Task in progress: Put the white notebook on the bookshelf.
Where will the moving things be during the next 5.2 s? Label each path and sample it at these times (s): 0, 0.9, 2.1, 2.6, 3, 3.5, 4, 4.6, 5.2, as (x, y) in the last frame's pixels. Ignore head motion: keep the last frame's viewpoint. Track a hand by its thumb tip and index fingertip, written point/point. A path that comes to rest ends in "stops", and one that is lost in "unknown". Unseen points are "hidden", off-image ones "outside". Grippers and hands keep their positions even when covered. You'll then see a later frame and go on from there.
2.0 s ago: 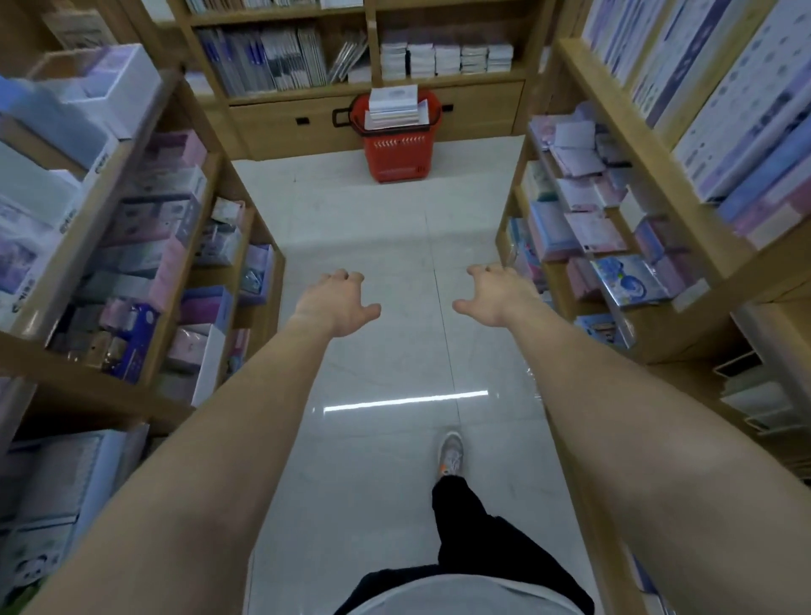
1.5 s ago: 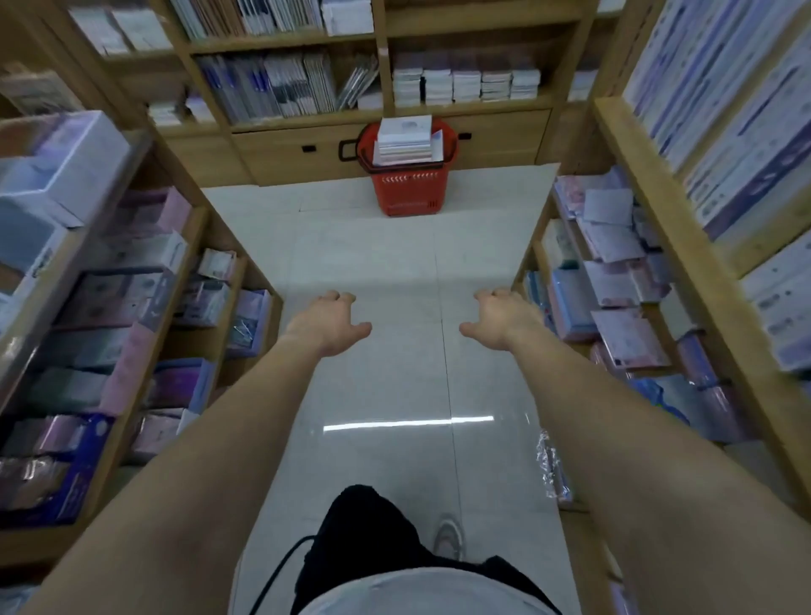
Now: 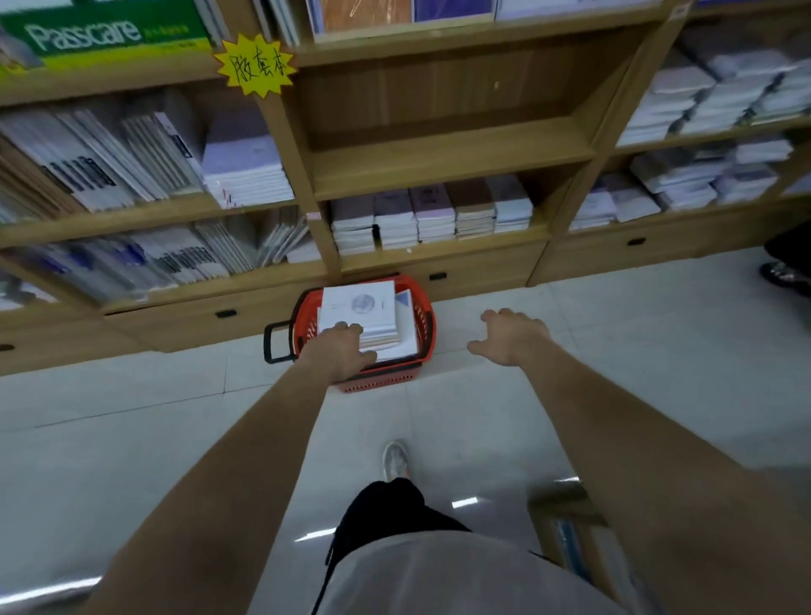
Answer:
white notebook stack with moon cover: (359, 308) (359, 308) (359, 308) (359, 308) (358, 308) (362, 315) (367, 319) (376, 326) (387, 330)
left hand: (374, 355)/(356, 330) (376, 232)/(350, 233) (412, 279)/(396, 304) (399, 325)/(393, 343) (376, 318)/(374, 330) (388, 324)/(379, 337) (382, 319)/(380, 343) (383, 325)/(379, 342) (394, 331)/(392, 343)
right hand: (468, 343)/(485, 318) (431, 197)/(430, 188) (420, 236)/(408, 235) (391, 290)/(380, 282) (375, 298)/(373, 291) (386, 307)/(372, 295) (385, 312)/(372, 300) (392, 319)/(377, 303) (392, 318)/(391, 310)

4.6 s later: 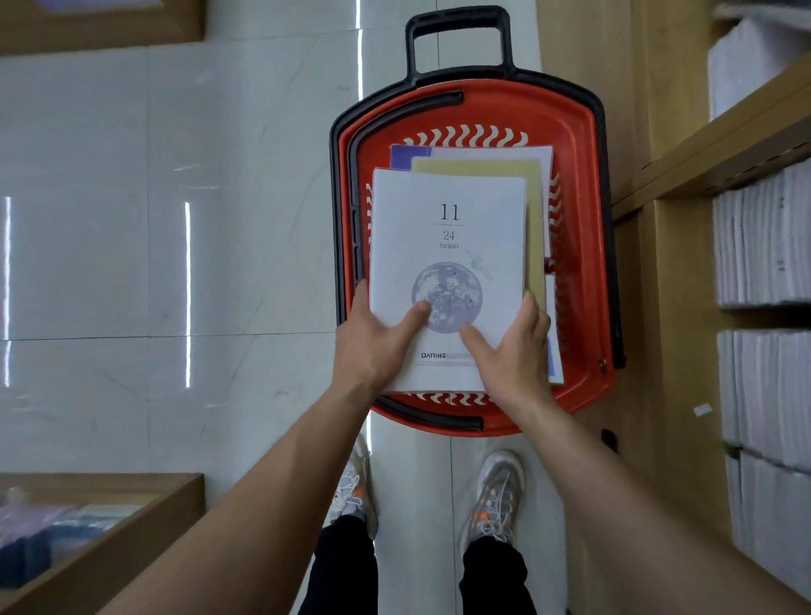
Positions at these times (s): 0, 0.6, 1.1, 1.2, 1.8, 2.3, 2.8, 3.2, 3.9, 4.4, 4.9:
white notebook stack with moon cover: (447, 280) (418, 315) (385, 346) (343, 357) hidden hidden hidden hidden hidden hidden hidden
left hand: (424, 300)/(393, 282) (400, 327)/(381, 318) (377, 337)/(349, 303) (362, 339)/(333, 299) unknown
right hand: (458, 326)/(523, 290) (450, 326)/(497, 325) (440, 336)/(487, 304) (435, 338)/(485, 306) unknown

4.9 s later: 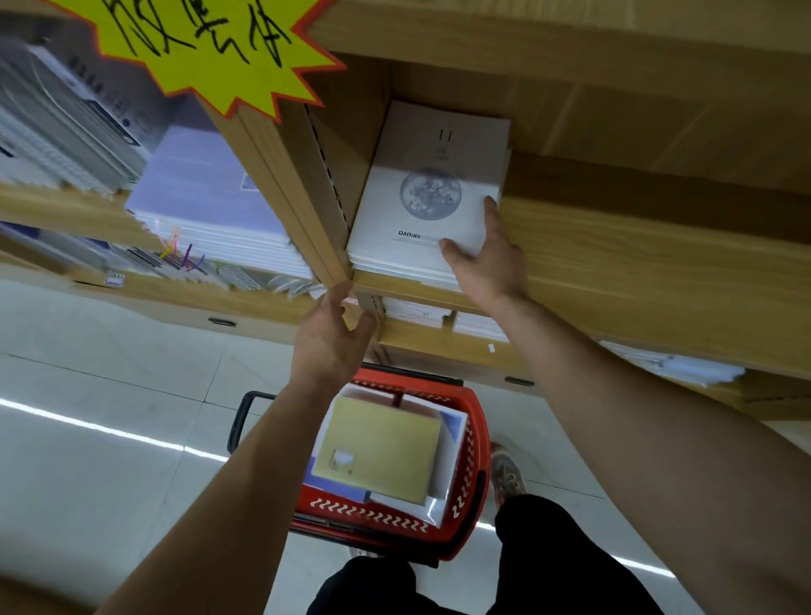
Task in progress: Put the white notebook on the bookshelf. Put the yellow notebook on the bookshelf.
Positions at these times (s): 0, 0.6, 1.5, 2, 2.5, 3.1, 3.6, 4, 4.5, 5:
white notebook stack with moon cover: (432, 190) (430, 184) (411, 198) stops
yellow notebook stack: (379, 449) (379, 449) (379, 449) (379, 449) (388, 434) (370, 443) (367, 447) (371, 467) (353, 451) (436, 354)
left hand: (369, 307)/(349, 281) (396, 275)/(380, 243) (347, 382)/(328, 343) (352, 502)/(321, 504) (387, 473)/(368, 480) (362, 475)/(334, 484) (356, 481)/(332, 476) (357, 503)/(326, 498) (326, 523)/(279, 499) (428, 419)/(372, 373)
right hand: (444, 235)/(492, 196) (436, 216)/(493, 166) (431, 371)/(463, 311) (385, 443)/(390, 402) (393, 445)/(394, 402) (384, 470)/(390, 420) (373, 463)/(377, 431) (374, 480)/(380, 435) (364, 487)/(384, 410) (488, 387)/(527, 300)

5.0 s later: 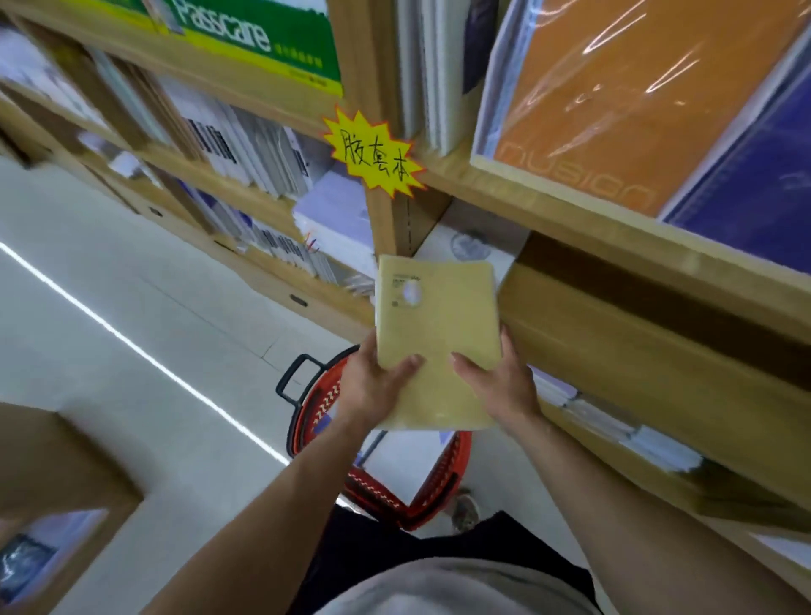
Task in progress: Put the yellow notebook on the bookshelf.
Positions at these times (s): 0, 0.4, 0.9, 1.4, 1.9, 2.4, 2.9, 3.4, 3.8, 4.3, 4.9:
yellow notebook stack: (437, 342) (473, 311) (474, 284) (475, 284) (473, 267) (468, 259) (471, 253) (469, 255) (484, 246) stops
left hand: (417, 356)/(397, 329) (446, 311)/(435, 292) (447, 273)/(434, 251) (432, 284)/(416, 279) (425, 306)/(413, 283) (429, 308)/(420, 262) (424, 291)/(427, 251) (425, 297)/(435, 253) (389, 302)/(393, 271) (331, 346)/(334, 317) (327, 439)/(326, 408)
right hand: (454, 354)/(495, 322) (478, 320)/(518, 305) (478, 274)/(514, 274) (476, 296)/(512, 298) (461, 283)/(512, 260) (457, 267)/(502, 242) (472, 266)/(501, 246) (470, 267)/(498, 238) (447, 298)/(484, 274) (403, 354)/(438, 335) (406, 456)/(433, 444)

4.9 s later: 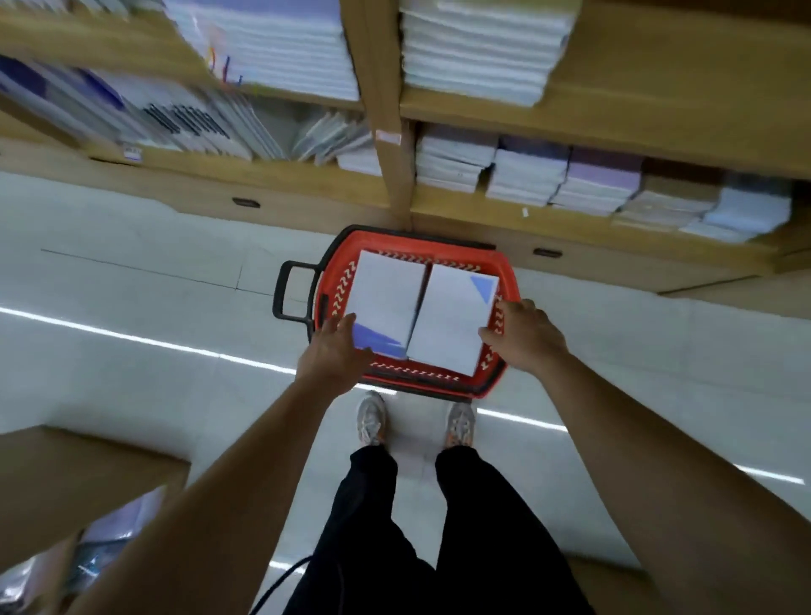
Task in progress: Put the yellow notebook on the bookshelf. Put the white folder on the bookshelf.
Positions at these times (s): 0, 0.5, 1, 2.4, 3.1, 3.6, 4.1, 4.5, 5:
white folder with blue triangle: (452, 318) (452, 318) (453, 314) (458, 312) (370, 307) (393, 304) (397, 305) (398, 300) (402, 295)
left hand: (374, 345)/(353, 309) (424, 337)/(412, 308) (421, 345)/(417, 318) (408, 320)/(403, 292) (338, 306)/(322, 280) (392, 299)/(390, 254) (418, 308)/(417, 274) (405, 286)/(388, 258) (403, 292)/(388, 257)
right hand: (480, 328)/(502, 303) (471, 327)/(497, 313) (459, 323)/(495, 308) (462, 321)/(492, 287) (382, 310)/(386, 270) (406, 302)/(415, 272) (414, 318)/(451, 316) (421, 288)/(445, 267) (428, 300)/(451, 304)

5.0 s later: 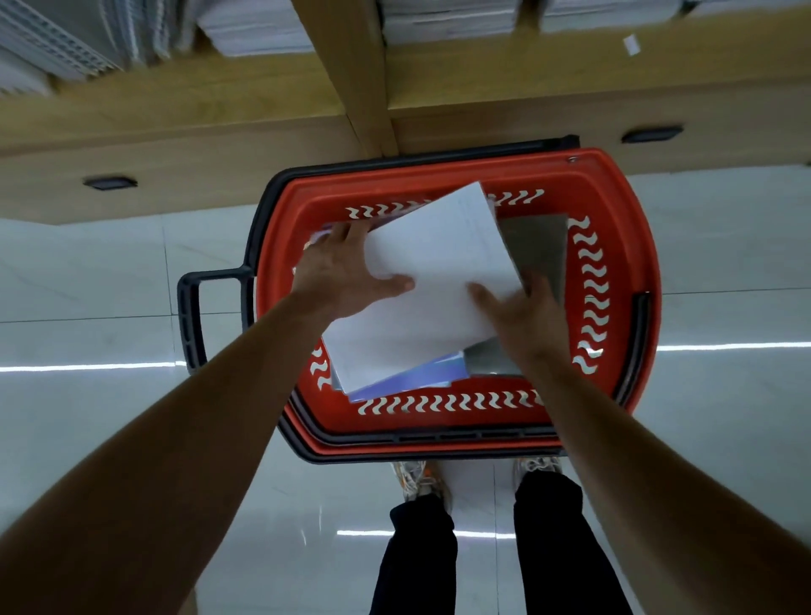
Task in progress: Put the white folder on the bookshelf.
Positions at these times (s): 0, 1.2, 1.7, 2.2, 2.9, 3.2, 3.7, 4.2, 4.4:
white folder with blue triangle: (416, 288) (413, 309) (421, 307) (418, 316) (413, 309) (315, 324) (278, 371) (274, 379) (264, 371)
left hand: (414, 281)/(368, 218) (404, 277)/(357, 221) (408, 272)/(350, 231) (370, 277)/(320, 272) (384, 284)/(344, 273) (253, 320)/(244, 327) (213, 380)/(200, 384) (216, 399)/(214, 381) (225, 395)/(224, 375)
right hand: (468, 285)/(506, 277) (455, 299)/(522, 276) (469, 297)/(518, 284) (465, 287)/(490, 269) (430, 307)/(466, 272) (334, 302)/(371, 233) (291, 347)/(310, 310) (304, 374)/(331, 359) (292, 368)/(318, 359)

